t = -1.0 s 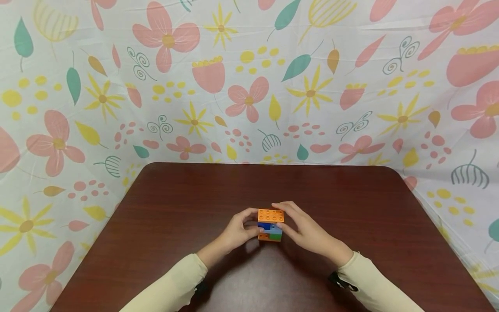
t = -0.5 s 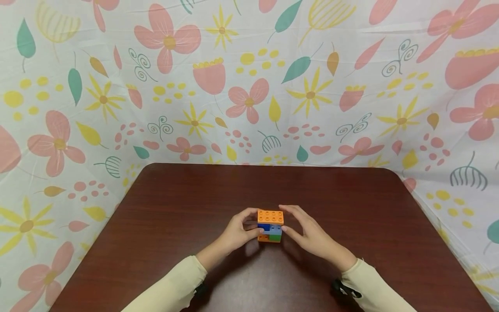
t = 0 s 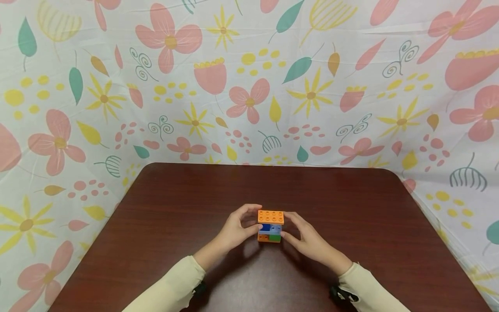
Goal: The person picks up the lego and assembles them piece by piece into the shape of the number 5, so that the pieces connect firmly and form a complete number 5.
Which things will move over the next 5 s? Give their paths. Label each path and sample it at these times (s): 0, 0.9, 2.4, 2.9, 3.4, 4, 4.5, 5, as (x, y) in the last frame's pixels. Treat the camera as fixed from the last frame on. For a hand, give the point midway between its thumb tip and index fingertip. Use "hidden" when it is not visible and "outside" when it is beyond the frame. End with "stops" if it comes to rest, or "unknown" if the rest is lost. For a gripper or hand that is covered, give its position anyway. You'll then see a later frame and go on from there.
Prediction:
lego number 5 of orange, blue and green bricks: (271, 226) (271, 226) (268, 220) (268, 217) (268, 214) (267, 210) stops
left hand: (270, 217) (271, 217) (268, 205) (268, 199) (268, 195) (267, 191) stops
right hand: (287, 224) (286, 229) (285, 222) (285, 220) stops

